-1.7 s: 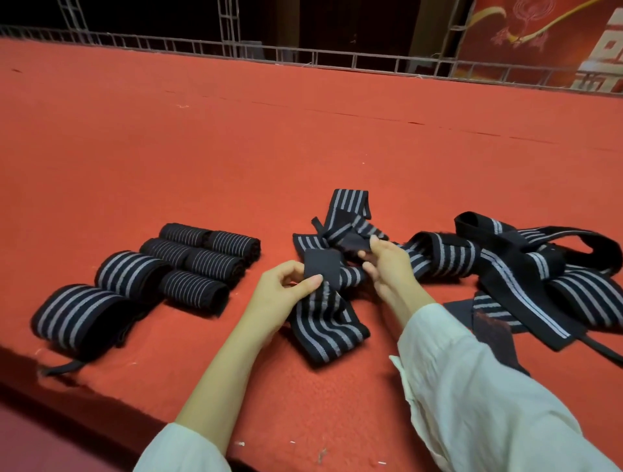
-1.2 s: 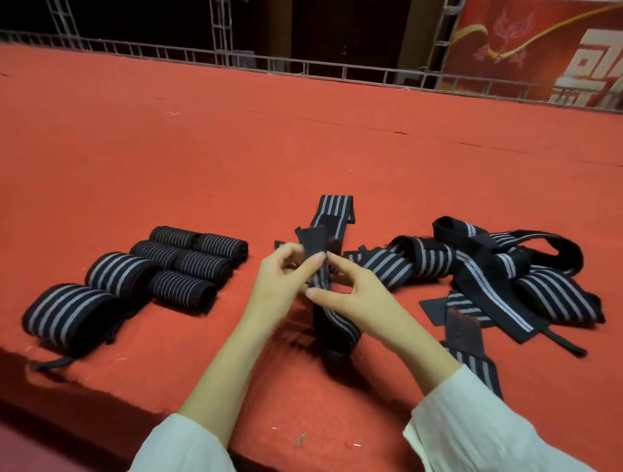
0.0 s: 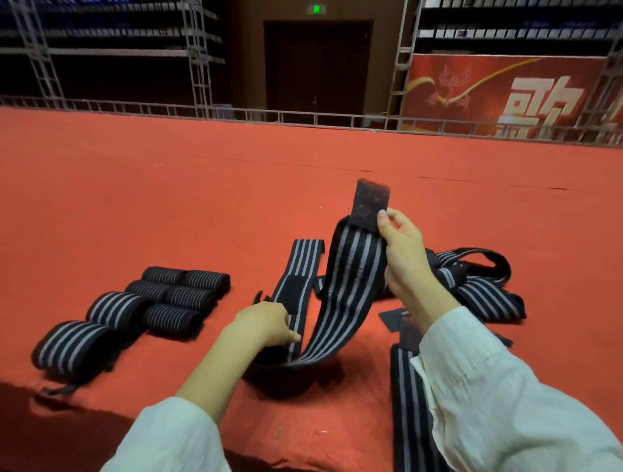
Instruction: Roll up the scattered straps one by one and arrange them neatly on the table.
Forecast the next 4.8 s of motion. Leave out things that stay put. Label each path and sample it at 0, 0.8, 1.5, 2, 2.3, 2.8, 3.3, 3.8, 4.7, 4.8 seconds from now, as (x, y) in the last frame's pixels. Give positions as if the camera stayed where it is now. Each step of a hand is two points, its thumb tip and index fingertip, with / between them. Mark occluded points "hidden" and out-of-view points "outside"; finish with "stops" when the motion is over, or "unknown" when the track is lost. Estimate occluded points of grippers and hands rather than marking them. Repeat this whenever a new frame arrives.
black strap with grey stripes: (346, 292) (348, 348) (332, 347) (346, 344) (336, 346) (341, 318) (364, 295) (397, 280) (384, 253) (390, 223)
black strap with grey stripes: (294, 290) (291, 292) (293, 284) (290, 284) (290, 283) (300, 284) (302, 262) (305, 289) (325, 309) (325, 309)
left hand: (299, 339)/(281, 335) (294, 313)/(278, 316) (307, 312)/(305, 303) (332, 326)/(325, 308) (327, 319)/(331, 311) (296, 251)/(290, 257) (357, 262)/(347, 254) (329, 333)/(337, 308) (365, 173)/(384, 144) (374, 132)/(395, 98)
right hand: (377, 211)/(364, 213) (346, 300)/(334, 292) (314, 347)/(319, 332) (338, 316)/(323, 311) (336, 318)/(323, 315) (370, 299)/(357, 292) (383, 284)/(373, 257) (413, 245)/(416, 212) (413, 184)/(427, 162) (421, 175)/(457, 142)

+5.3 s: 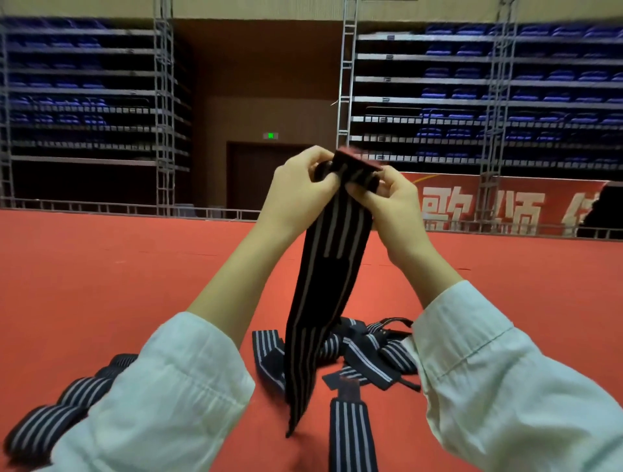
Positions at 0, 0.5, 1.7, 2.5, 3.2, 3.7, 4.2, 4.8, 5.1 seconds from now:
black strap with grey stripes: (324, 282) (360, 280) (347, 458) (350, 439) (351, 438) (350, 435) (352, 444) stops
black strap with grey stripes: (271, 360) (271, 360) (271, 360) (271, 360) (271, 360) (271, 360) (279, 373) (257, 362) (255, 360)
left hand: (334, 173)/(341, 173) (351, 164)/(350, 164) (334, 383)/(333, 394) (342, 378)/(342, 379) (346, 381)/(344, 379) (342, 362)/(339, 359) (323, 422)/(328, 405) (294, 366)/(291, 363) (298, 350)/(294, 347)
right hand: (349, 187)/(353, 183) (368, 164)/(364, 164) (369, 408)/(371, 400) (354, 395)/(350, 373) (351, 390)/(347, 378) stops

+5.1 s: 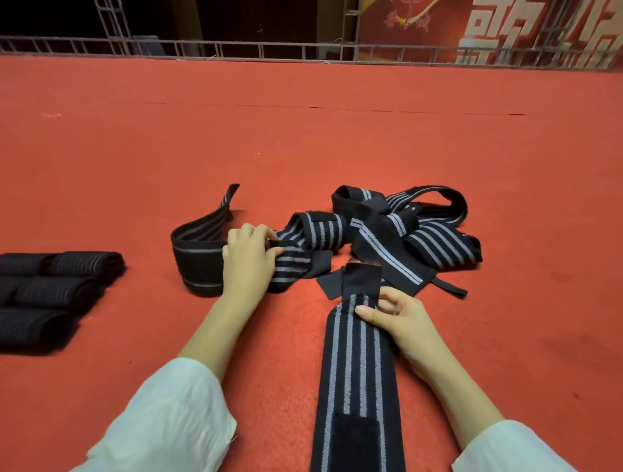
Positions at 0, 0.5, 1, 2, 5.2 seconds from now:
black strap with grey stripes: (357, 380) (357, 378) (354, 379) (353, 372) (354, 348)
left hand: (280, 242)/(273, 236) (350, 303)/(349, 296) (355, 304)/(358, 289) (355, 310)/(356, 289) (355, 303)/(350, 267)
right hand: (356, 309)/(354, 292) (356, 310)/(351, 293) (346, 317)/(343, 319) (351, 305)/(349, 295) (360, 293)/(352, 280)

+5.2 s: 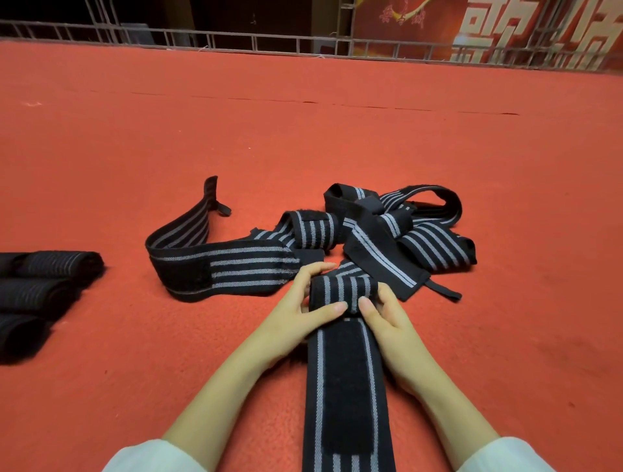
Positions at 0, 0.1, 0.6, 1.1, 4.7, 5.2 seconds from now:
black strap with grey stripes: (345, 355) (345, 351) (343, 353) (346, 342) (351, 315) (348, 310)
left hand: (346, 308)/(342, 270) (342, 306)/(345, 277) (341, 288)/(344, 291) (350, 322)/(345, 287) unknown
right hand: (351, 298)/(344, 283) (355, 302)/(346, 284) (345, 303)/(345, 298) (350, 294)/(347, 284) (360, 292)/(354, 281) unknown

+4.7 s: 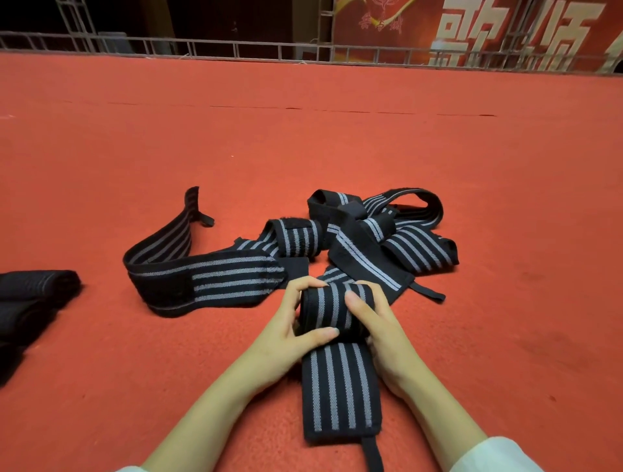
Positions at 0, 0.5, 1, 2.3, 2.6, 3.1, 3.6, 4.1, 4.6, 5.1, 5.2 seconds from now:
black strap with grey stripes: (336, 321) (332, 317) (329, 312) hidden outside outside outside outside outside stops
black strap with grey stripes: (177, 285) (177, 285) (177, 285) (177, 285) (177, 285) (177, 285) (177, 285) (177, 285) (216, 278) (196, 287) (203, 295)

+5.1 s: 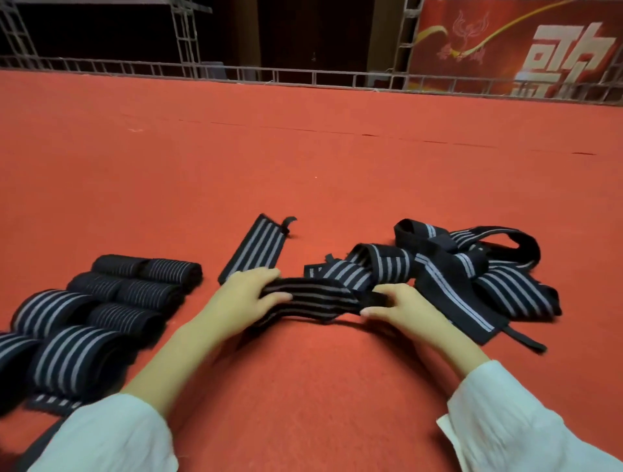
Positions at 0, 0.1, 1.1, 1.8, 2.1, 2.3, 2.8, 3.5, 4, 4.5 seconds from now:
black strap with grey stripes: (297, 297) (302, 305) (352, 144) outside outside (421, 467) (417, 446) (421, 439) (423, 421) (423, 421)
twisted black strap with grey stripes: (372, 266) (372, 266) (372, 266) (372, 266) (372, 266) (372, 266) (372, 266) (366, 277) (360, 287) (346, 278)
left hand: (293, 294)/(271, 293) (300, 304)/(284, 292) (361, 4)/outside (588, 221)/(496, 215) (419, 388)/(411, 383) (421, 374)/(420, 377) (409, 351)/(398, 319) (340, 296)/(345, 282) (338, 305)/(324, 272) (304, 295)/(293, 261)
right hand: (358, 314)/(370, 314) (359, 308)/(362, 309) (378, 137)/(397, 133) outside/(583, 359) (444, 445)/(464, 461) (439, 418)/(455, 411) (428, 355)/(416, 341) (396, 325)/(388, 314) (368, 312)/(385, 299) (393, 299)/(399, 295)

